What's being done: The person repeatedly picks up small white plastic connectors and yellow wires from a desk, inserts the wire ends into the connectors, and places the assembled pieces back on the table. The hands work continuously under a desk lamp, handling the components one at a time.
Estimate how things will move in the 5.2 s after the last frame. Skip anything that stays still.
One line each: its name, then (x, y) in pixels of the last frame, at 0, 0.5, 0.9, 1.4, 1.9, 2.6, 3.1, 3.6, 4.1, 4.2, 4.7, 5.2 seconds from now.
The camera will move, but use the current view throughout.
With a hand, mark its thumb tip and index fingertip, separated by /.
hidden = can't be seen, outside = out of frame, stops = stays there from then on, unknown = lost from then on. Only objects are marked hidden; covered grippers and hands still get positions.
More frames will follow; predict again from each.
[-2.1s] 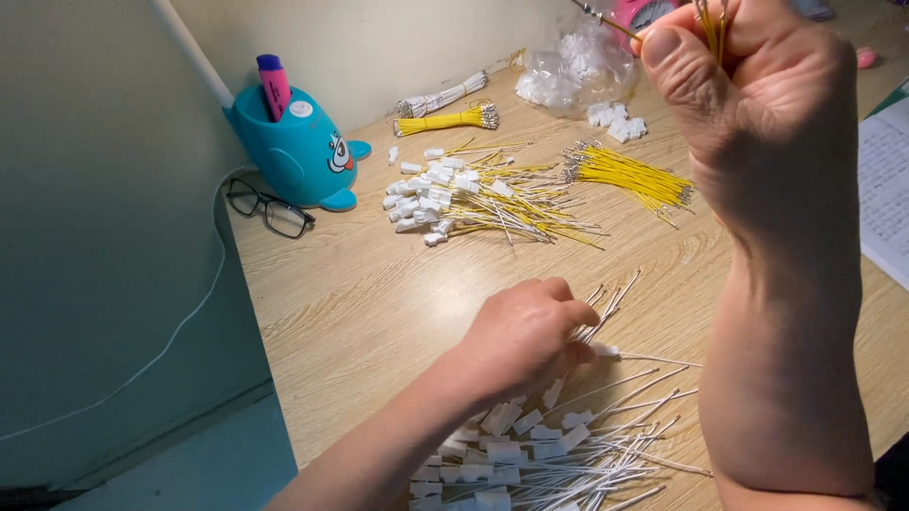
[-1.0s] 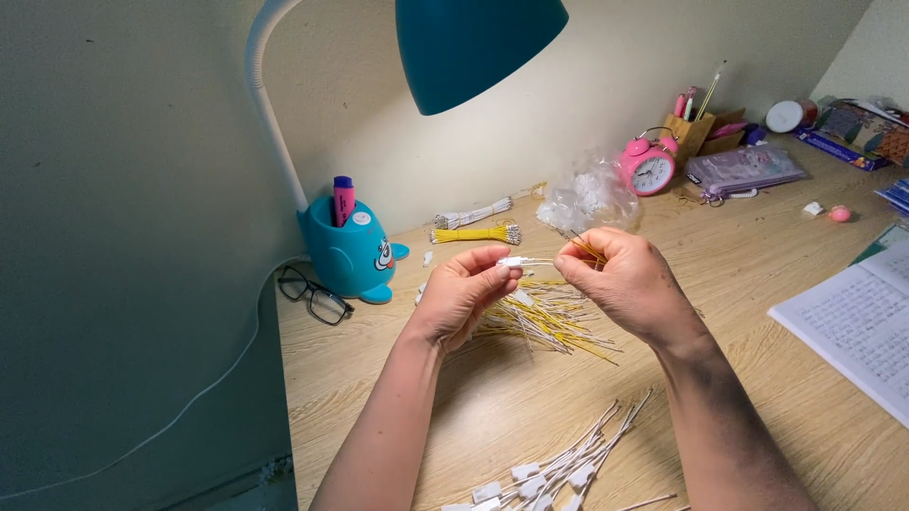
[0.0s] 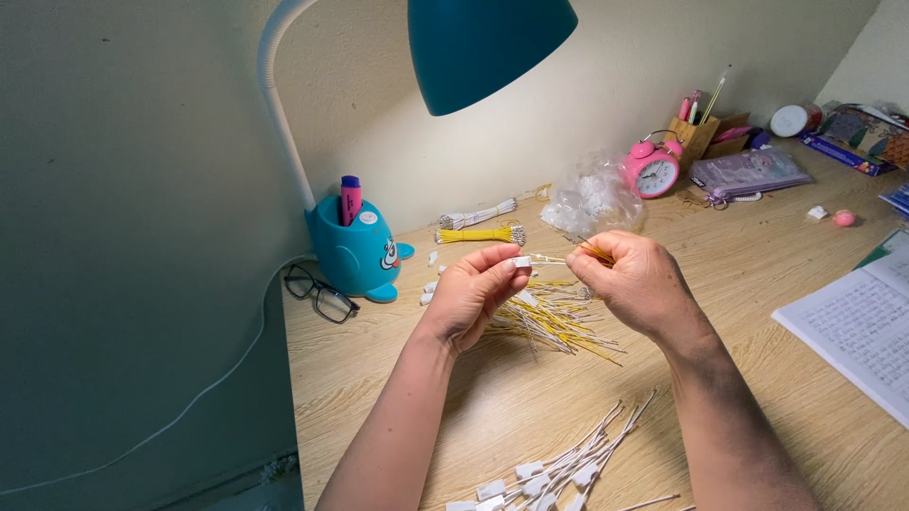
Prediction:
bunch of yellow wires: (596, 251) (593, 255) (588, 257) (580, 258) (574, 256) (634, 209) (667, 204) (682, 205) (684, 206) (683, 210) (682, 212) (613, 233)
white connector with white wire: (521, 261) (522, 263) (526, 267) (529, 269) (531, 270) (502, 282) hidden hidden hidden hidden hidden hidden
pile of white connectors with white wires: (540, 484) (540, 484) (540, 484) (540, 484) (540, 484) (540, 484) (540, 484) (540, 484) outside (543, 497) (537, 457) (537, 457)
left hand: (514, 264)/(516, 248) (513, 266)/(517, 249) (517, 270)/(521, 252) (521, 272)/(524, 255) (523, 273)/(525, 258) (510, 292)/(504, 273) (525, 319)/(536, 292) outside/(599, 423) outside outside/(572, 490) (540, 416)/(550, 402) (518, 375)/(522, 381)
right hand: (572, 263)/(575, 273) (572, 269)/(576, 280) (567, 270)/(572, 282) (558, 268)/(561, 273) (553, 266)/(561, 272) (613, 207)/(601, 223) (639, 200)/(626, 210) (654, 203)/(640, 214) (659, 205)/(642, 217) (658, 208)/(640, 219) (657, 211)/(640, 222) (620, 242)/(626, 247)

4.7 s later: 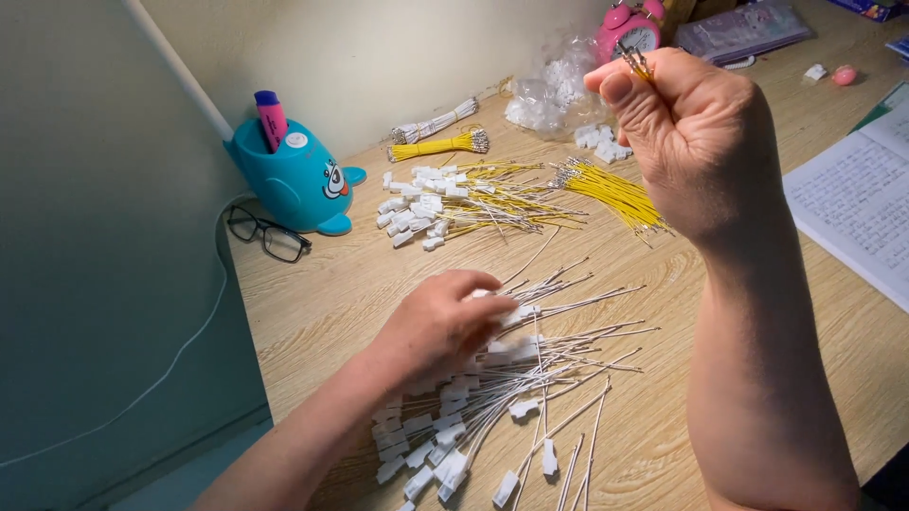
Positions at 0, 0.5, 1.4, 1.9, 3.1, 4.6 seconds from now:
bunch of yellow wires: (641, 68) (563, 112) (538, 149) (542, 145) (567, 142) (554, 157)
white connector with white wire: (481, 295) hidden hidden hidden (490, 172) (495, 172)
left hand: (505, 327)/(514, 312) (487, 288)/(492, 293) (494, 205)/(504, 201) (492, 193)/(504, 184) (488, 165)/(501, 156) (486, 170)/(499, 155)
right hand: (609, 72)/(592, 92) (572, 122)/(580, 128) (545, 150)/(537, 154) (546, 149)/(537, 154) (543, 152)/(537, 151) (534, 169)/(536, 172)

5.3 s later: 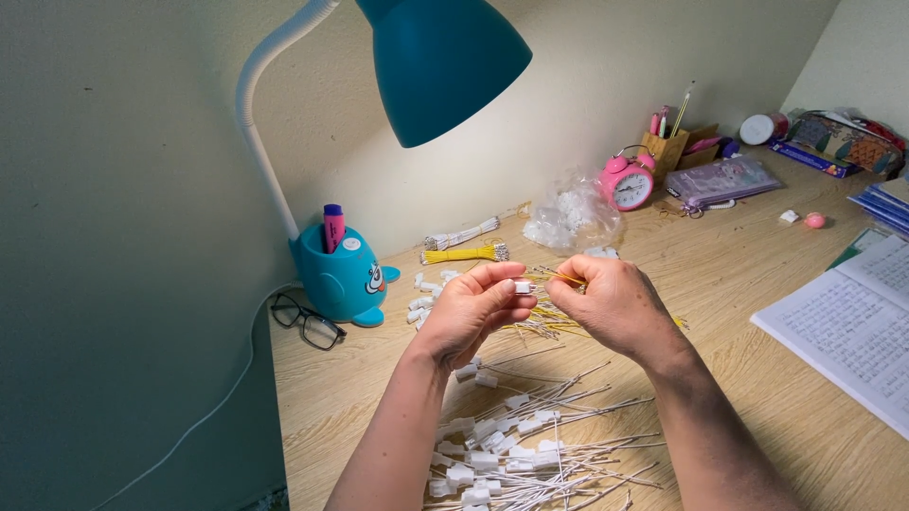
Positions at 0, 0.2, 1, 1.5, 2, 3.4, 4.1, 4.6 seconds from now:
bunch of yellow wires: (570, 280) (568, 280) (558, 280) (589, 239) (576, 247) (579, 280) (576, 272) (576, 272)
white connector with white wire: (523, 287) (523, 288) (523, 288) (478, 282) hidden hidden hidden hidden
white connector with white wire: hidden hidden (471, 358) (471, 358) (474, 361) (512, 286) stops
left hand: (513, 284)/(522, 267) (516, 283)/(520, 267) (516, 283)/(516, 265) (485, 319)/(485, 298) (469, 358)/(476, 359) (506, 283)/(516, 270) stops
right hand: (553, 290)/(552, 293) (552, 293)/(553, 296) (540, 291)/(542, 294) (578, 241)/(569, 248) (570, 250)/(564, 264) (551, 285)/(551, 288) stops

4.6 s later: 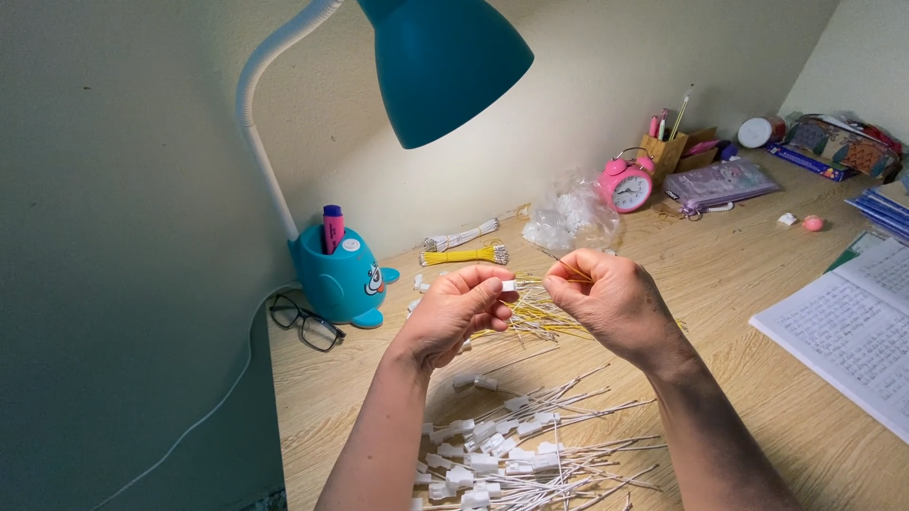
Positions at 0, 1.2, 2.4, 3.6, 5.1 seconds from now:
bunch of yellow wires: (577, 274) (568, 275) (567, 274) (550, 280) (615, 226)
white connector with white wire: (508, 285) (510, 289) (512, 286) (512, 279) (462, 288)
left hand: (502, 280)/(513, 276) (504, 282)/(515, 280) (504, 281)/(512, 274) (507, 273)/(514, 267) (478, 283)/(480, 279)
right hand: (549, 291)/(550, 290) (545, 293)/(544, 292) (548, 292)/(549, 294) (528, 294)/(531, 294) (602, 232)/(587, 238)

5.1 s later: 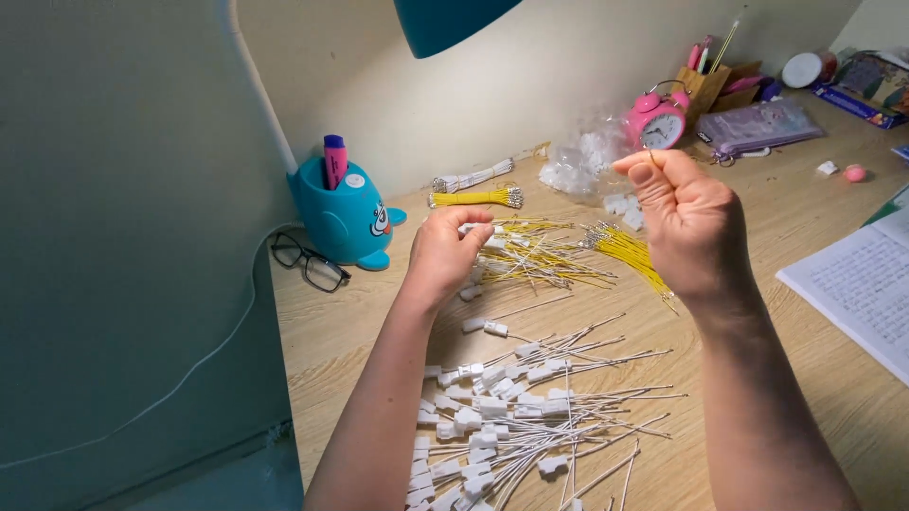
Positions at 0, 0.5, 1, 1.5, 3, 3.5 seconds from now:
bunch of yellow wires: (653, 160) (602, 184) (586, 199) (574, 213) (556, 231) (558, 232)
white connector with white wire: (473, 324) (476, 323) (494, 277) (515, 224) (523, 235) (525, 236)
left hand: (490, 225)/(492, 221) (476, 327)/(476, 309) (474, 307)/(472, 312) (512, 225)/(507, 215) (517, 234)/(519, 214) (515, 236)/(519, 216)
right hand: (638, 166)/(618, 174) (606, 193)/(605, 195) (590, 205)/(592, 211) (586, 212)/(578, 215) (566, 233)/(573, 239) (568, 234)/(575, 242)

